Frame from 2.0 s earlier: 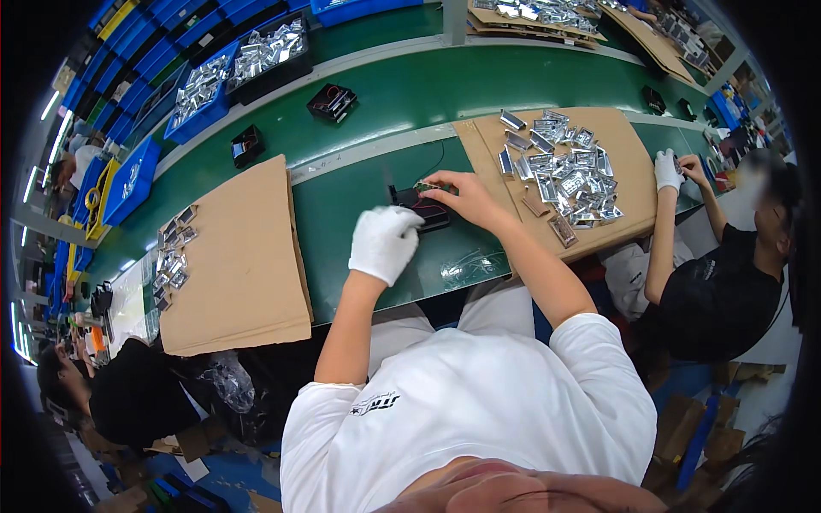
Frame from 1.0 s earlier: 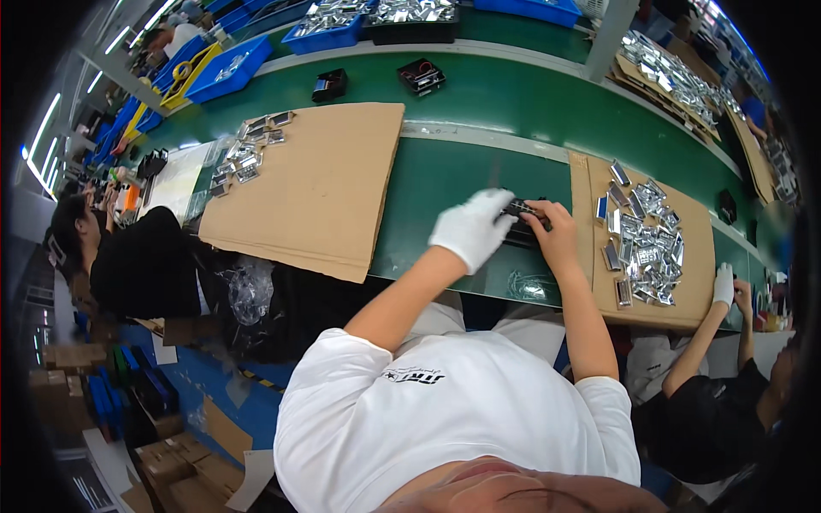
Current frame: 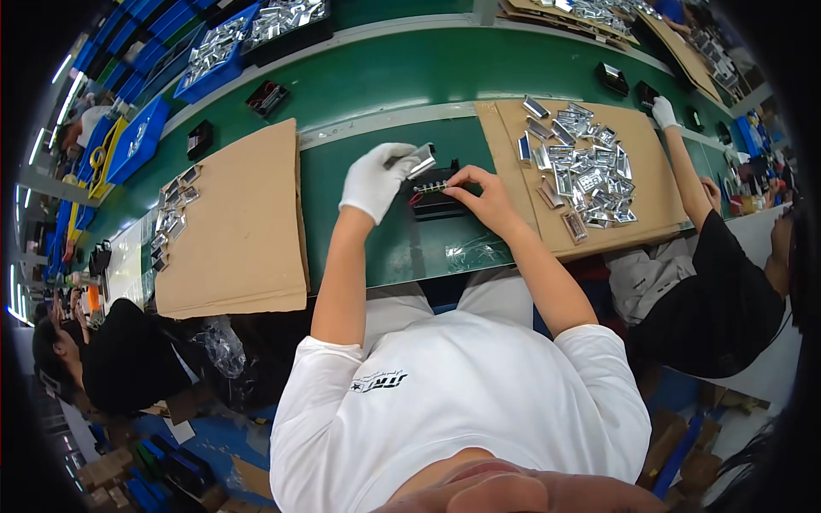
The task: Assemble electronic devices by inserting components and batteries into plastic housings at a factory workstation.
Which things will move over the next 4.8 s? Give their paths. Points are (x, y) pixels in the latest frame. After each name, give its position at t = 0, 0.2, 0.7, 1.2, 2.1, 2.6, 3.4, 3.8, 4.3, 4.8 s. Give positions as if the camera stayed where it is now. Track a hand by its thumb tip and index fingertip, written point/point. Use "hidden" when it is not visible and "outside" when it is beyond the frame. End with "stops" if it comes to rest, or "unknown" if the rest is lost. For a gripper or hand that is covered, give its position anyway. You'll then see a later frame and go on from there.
black plastic housing with wired circuit board: (436, 196) (451, 193) (455, 189) (452, 189) (461, 192) (314, 69) stops
shiny silver reflector: (419, 160) (444, 164) (443, 164) (445, 160) (451, 172) (322, 71) stops
left hand: (403, 161)/(402, 151) (421, 168)/(423, 159) (417, 181)/(425, 155) (422, 175)/(431, 152) (427, 175)/(429, 159) (404, 138)/(406, 135) (421, 160)/(424, 153) (423, 157)/(427, 150) (419, 160)/(422, 153) (425, 158)/(429, 151)
right hand: (447, 191)/(451, 188) (451, 189)/(455, 187) (448, 208)/(455, 151) (450, 212)/(456, 145) (451, 208)/(447, 161) (438, 181)/(437, 148) (430, 183)/(430, 159) (660, 501)/(682, 465) (711, 423)/(731, 381) (678, 447)/(678, 435)

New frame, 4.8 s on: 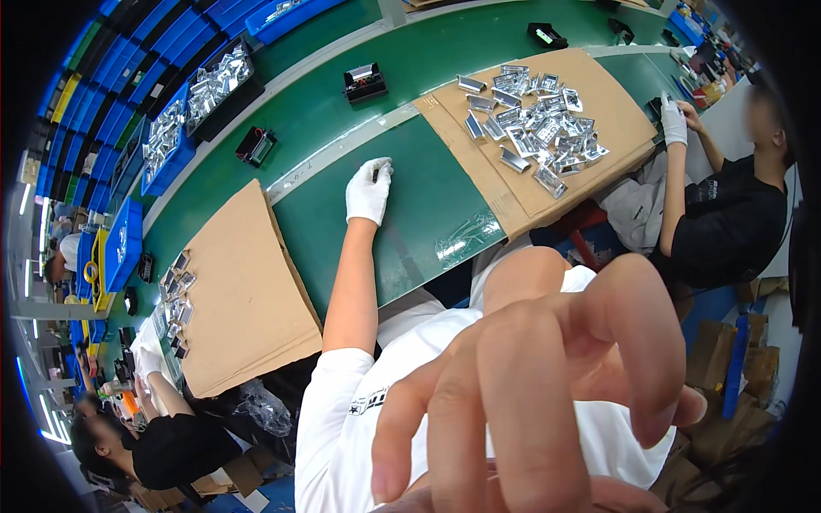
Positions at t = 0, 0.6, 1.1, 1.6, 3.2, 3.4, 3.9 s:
black plastic housing with wired circuit board: (546, 36) (546, 36) (504, 25) (392, 189) (397, 202) (395, 206) (384, 214)
left hand: (384, 173)/(386, 164) (380, 177)/(384, 170) (385, 174)/(389, 169) (346, 180)/(353, 169) (411, 210)/(382, 181) (414, 224)/(392, 193) (392, 212)/(386, 192)
right hand: (696, 397)/(681, 395) (506, 37)/(503, 33) (497, 47)/(500, 42) (425, 203)/(406, 194) (410, 189)/(412, 192) (409, 193)/(410, 194) (412, 199)/(412, 198)

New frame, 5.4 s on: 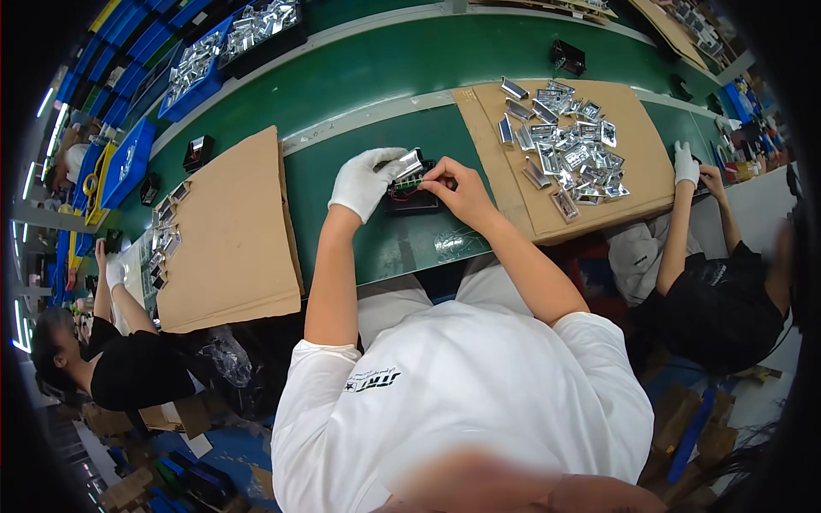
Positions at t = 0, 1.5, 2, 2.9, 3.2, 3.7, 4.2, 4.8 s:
black plastic housing with wired circuit board: (414, 191) (409, 185) (411, 184) (414, 189) (422, 188) (404, 174) (181, 144) (181, 144)
black plastic housing with wired circuit board: (568, 56) (568, 56) (568, 56) (568, 56) (568, 56) (568, 56) (398, 76) (440, 187)
shiny silver reflector: (407, 165) (399, 164) (401, 165) (403, 173) (408, 176) (402, 158) (291, 60) (291, 60)
left hand: (393, 167)/(397, 157) (398, 179)/(405, 156) (398, 180)/(403, 157) (402, 182)/(408, 165) (410, 190)/(409, 174) (366, 127)/(356, 118) (366, 137)/(364, 127) (375, 160)/(385, 143)
right hand: (423, 187)/(429, 187) (413, 207)/(421, 200) (414, 208)/(423, 199) (429, 213)/(425, 165) (430, 212)/(431, 159) (422, 206)/(415, 156) (418, 76)/(409, 62) (414, 141)/(427, 135)

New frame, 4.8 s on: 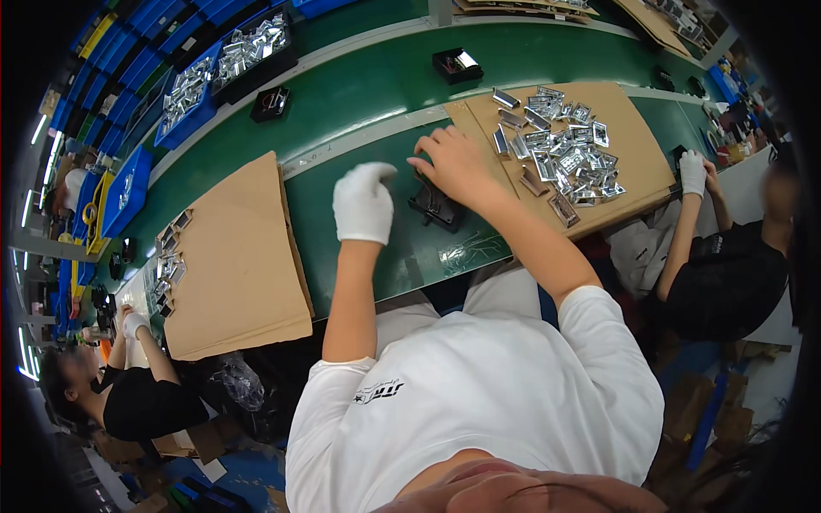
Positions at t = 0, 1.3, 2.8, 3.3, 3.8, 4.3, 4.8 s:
black plastic housing with wired circuit board: (439, 203) (415, 218) (406, 222) (416, 219) stops
shiny silver reflector: hidden hidden (390, 177) (404, 189) (404, 192) (397, 185) (399, 185)
left hand: (373, 182)/(382, 164) (407, 208)/(397, 194) (386, 175)/(388, 170) (390, 193)/(392, 184) (401, 201)/(400, 183) (391, 200)/(390, 174) (390, 202)/(389, 174)
right hand: (410, 159)/(422, 152) (425, 199)/(414, 189) (422, 205)/(427, 202) (423, 205)/(429, 201) (423, 209)/(426, 194) (427, 229)/(419, 162) (426, 229)/(419, 161)

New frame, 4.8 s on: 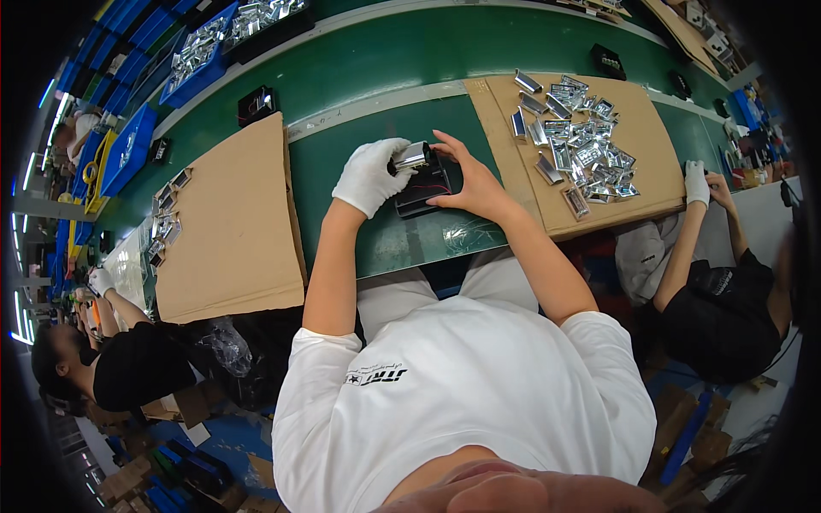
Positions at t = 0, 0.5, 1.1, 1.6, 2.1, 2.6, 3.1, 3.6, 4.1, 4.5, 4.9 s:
black plastic housing with wired circuit board: (425, 189) (427, 187) (430, 188) (427, 194) (420, 203) (415, 193) (426, 193) (211, 111) stops
black plastic housing with wired circuit board: (607, 60) (607, 60) (607, 60) (607, 60) (607, 60) (607, 60) (607, 60) (482, 52) (408, 127) (405, 159) (407, 184)
shiny silver reflector: (410, 156) (413, 157) (418, 167) (418, 169) (411, 177) (406, 172) (415, 168) (208, 104) stops
left hand: (400, 173)/(403, 144) (401, 172)/(406, 146) (409, 174)/(408, 165) (407, 160)/(399, 158) (372, 156)/(380, 146) (378, 167)/(385, 161) (393, 166)/(393, 153) (388, 143)/(388, 127) (373, 144)/(377, 124) (389, 175)/(393, 161) (398, 172)/(399, 158)
right hand: (434, 204)/(435, 134) (435, 204)/(429, 141) (434, 203)/(426, 150) (443, 204)/(426, 149) (424, 174)/(410, 138) (417, 177)/(405, 157) (414, 167)/(409, 144) (478, 80)/(475, 61) (442, 137)/(435, 130) (443, 159)/(436, 147) (433, 167)/(431, 161)

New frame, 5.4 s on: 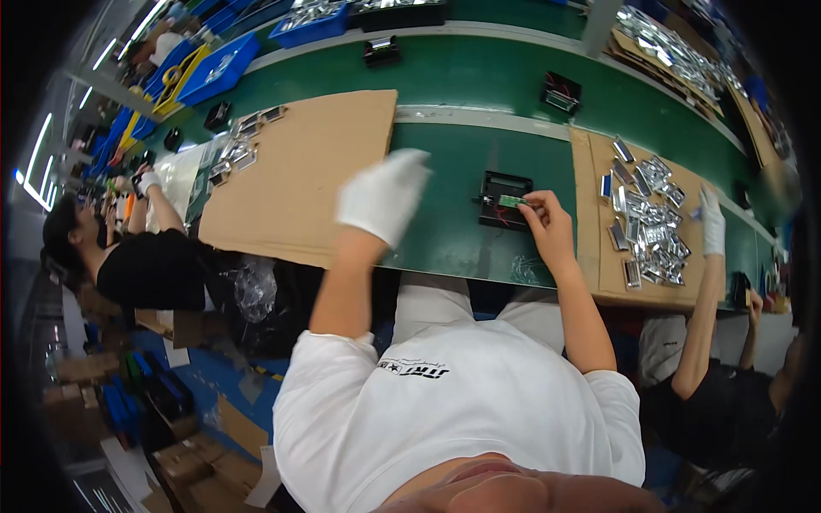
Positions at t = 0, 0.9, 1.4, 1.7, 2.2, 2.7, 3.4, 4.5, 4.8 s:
black plastic housing with wired circuit board: (505, 201) (511, 200) (530, 210) (533, 210) (534, 206) (536, 207) (534, 210) (537, 205) (565, 152)
shiny silver reflector: hidden (440, 167) (500, 185) (503, 189) (502, 178) (500, 179) (504, 186) (504, 178) (532, 137)
left hand: (415, 179)/(413, 159) (442, 172)/(436, 160) (498, 181)/(497, 177) (499, 197)/(502, 181) (490, 188)/(507, 166) (489, 189)/(504, 166) (489, 189)/(501, 172) (509, 177)/(499, 155) (471, 116)/(461, 106)
right hand: (523, 210)/(525, 202) (513, 216)/(518, 210) (511, 211)/(517, 210) (509, 215)/(520, 198) (501, 231)/(528, 166) (502, 231)/(528, 166) (502, 229)/(515, 175) (509, 229)/(525, 171) (514, 194)/(535, 152)

